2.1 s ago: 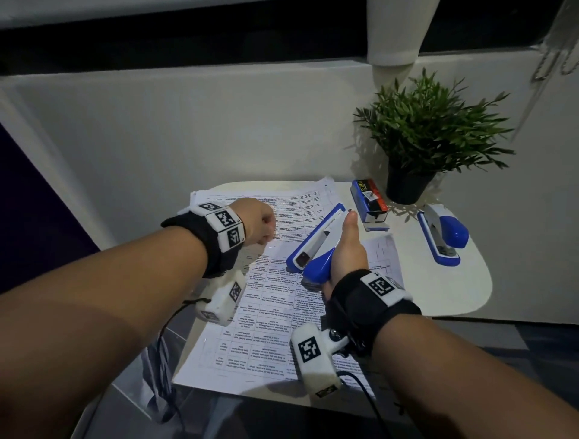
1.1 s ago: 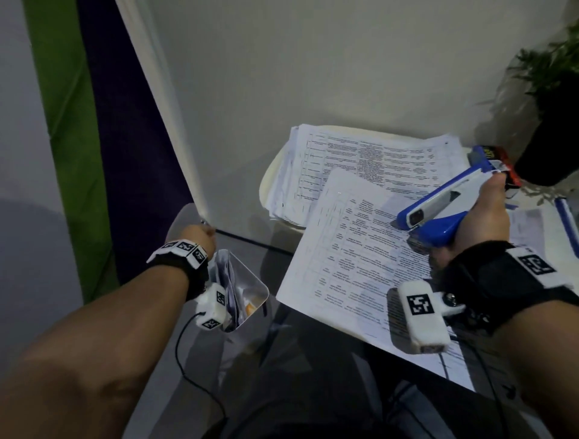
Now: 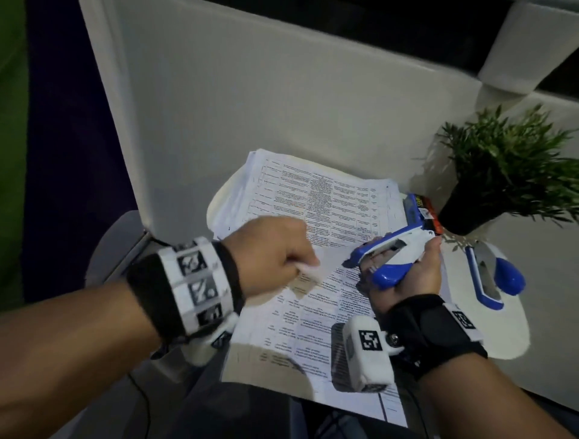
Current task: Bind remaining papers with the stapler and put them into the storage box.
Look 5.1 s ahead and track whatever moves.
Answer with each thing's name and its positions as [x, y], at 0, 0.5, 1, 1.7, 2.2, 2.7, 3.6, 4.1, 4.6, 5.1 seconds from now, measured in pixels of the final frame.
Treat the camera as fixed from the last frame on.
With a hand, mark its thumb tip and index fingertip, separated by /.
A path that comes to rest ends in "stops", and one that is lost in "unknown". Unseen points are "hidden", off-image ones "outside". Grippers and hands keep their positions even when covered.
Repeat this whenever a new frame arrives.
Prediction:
blue and white stapler: [395, 253] [397, 257] [395, 189] [376, 199] [373, 200] [419, 260] [397, 179] [361, 194] [421, 210] [423, 267]
printed paper set with handwritten corner mark: [321, 330] [327, 344] [325, 316] [326, 314] [325, 315] [326, 314] [325, 313] [316, 303] [303, 283] [336, 294]
left hand: [302, 260]/[315, 263] [287, 299]/[310, 318] [292, 238]/[300, 227] [299, 241]/[312, 223] [300, 237]/[310, 225] [290, 278]/[324, 287] [290, 224]/[299, 223] [290, 222]/[304, 210] [264, 200]/[275, 200] [300, 320]/[322, 324]
right hand: [435, 232]/[390, 224] [438, 234]/[388, 234] [437, 154]/[397, 156] [400, 161]/[372, 176] [397, 155]/[369, 179] [465, 218]/[425, 223] [436, 138]/[392, 157] [378, 150]/[357, 182] [472, 171]/[434, 170] [468, 235]/[419, 237]

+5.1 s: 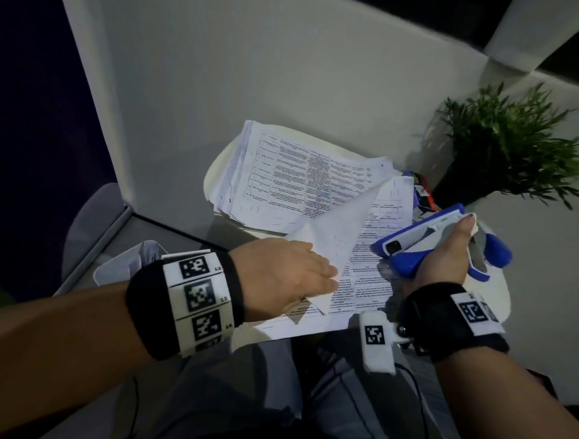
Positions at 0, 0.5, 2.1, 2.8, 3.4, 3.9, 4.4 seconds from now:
blue and white stapler: [423, 241] [425, 241] [441, 195] [421, 236] [363, 211] [316, 191] [318, 192]
printed paper set with handwritten corner mark: [339, 267] [341, 269] [324, 245] [347, 271] [213, 249] [124, 234] [124, 288]
left hand: [308, 291]/[327, 295] [304, 284]/[334, 282] [284, 181]/[309, 159] [308, 281]/[347, 287] unknown
right hand: [470, 210]/[420, 212] [472, 207]/[422, 209] [486, 157]/[448, 153] [458, 198]/[426, 212] unknown

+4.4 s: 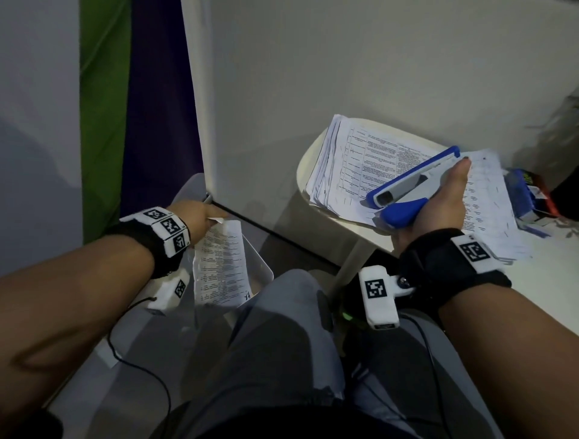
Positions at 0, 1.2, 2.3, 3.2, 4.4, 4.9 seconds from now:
printed paper set with handwritten corner mark: [220, 264] [235, 262] [243, 263] [220, 243] [219, 218] [209, 232]
left hand: [218, 219]/[228, 216] [217, 260]/[217, 248] [238, 267]/[242, 249] [209, 226]/[224, 219] [218, 205]/[205, 201] [199, 224]/[189, 216]

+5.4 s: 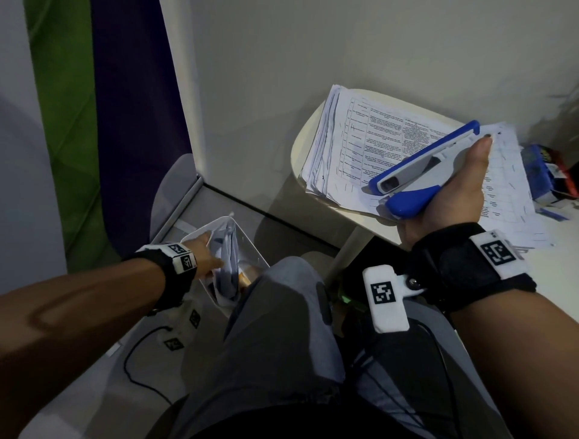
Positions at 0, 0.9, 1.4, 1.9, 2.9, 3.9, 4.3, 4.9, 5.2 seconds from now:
blue and white stapler: [426, 169] [440, 169] [507, 202] [497, 203] [517, 207] outside outside outside outside
printed paper set with tables: [409, 149] [409, 149] [412, 164] [421, 157] [431, 143] [452, 166] [496, 227] [554, 262] [498, 251]
left hand: [225, 266]/[213, 241] [266, 188]/[267, 158] [352, 188]/[327, 173] [353, 163]/[352, 150] [368, 178]/[374, 146] [387, 114]/[403, 94] [447, 140]/[500, 131] [549, 180]/outside [485, 165]/[519, 148]
right hand: [479, 141]/[421, 136] [505, 135]/[447, 130] outside/[519, 172] outside/[500, 173] outside/[518, 168] outside unknown

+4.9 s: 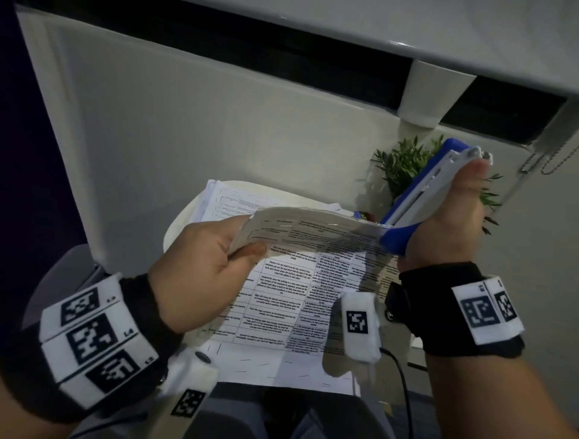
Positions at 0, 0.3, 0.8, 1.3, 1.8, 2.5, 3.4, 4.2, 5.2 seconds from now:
blue and white stapler: [429, 194] [419, 201] [401, 228] [363, 276] [352, 275] [356, 276] [358, 273] [354, 275] [349, 275]
printed paper set with tables: [308, 294] [296, 294] [275, 307] [273, 317] [273, 330] [273, 330] [273, 330] [273, 330] [279, 337]
left hand: [268, 245]/[295, 233] [262, 237]/[276, 225] [237, 246]/[246, 251] [223, 261]/[217, 210] [307, 261]/[304, 264] [266, 245]/[268, 249] [116, 289]/[113, 288] [297, 271]/[294, 244] [302, 276]/[303, 261]
right hand: [493, 158]/[423, 167] [471, 177]/[428, 167] [438, 189]/[407, 202] [399, 254]/[361, 253] [386, 254]/[354, 257] [389, 250]/[355, 252] [385, 253]/[357, 250] [388, 249]/[355, 247] [383, 249]/[354, 250]

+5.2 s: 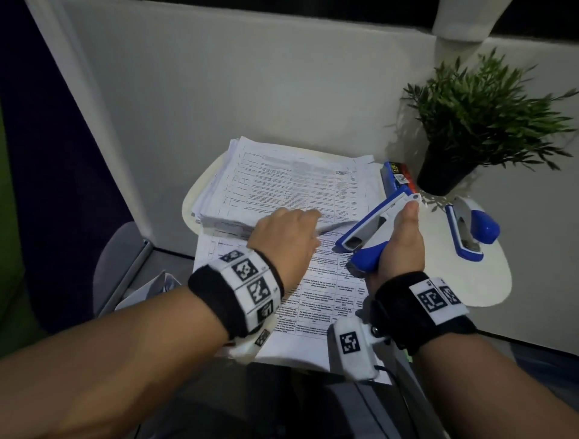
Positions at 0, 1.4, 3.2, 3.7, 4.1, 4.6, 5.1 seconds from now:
blue and white stapler: [375, 229] [382, 198] [391, 230] [390, 231] [389, 231] [388, 231] [415, 235]
printed paper set with tables: [299, 294] [297, 305] [297, 306] [297, 306] [297, 306] [297, 306] [302, 314]
left hand: [320, 232]/[322, 217] [367, 251]/[342, 243] [266, 200]/[269, 207] [150, 282]/[148, 288] [146, 251]/[137, 245] [324, 232]/[314, 209] [320, 243]/[326, 225]
right hand: [411, 195]/[381, 202] [407, 157]/[374, 169] [429, 202]/[401, 201] unknown

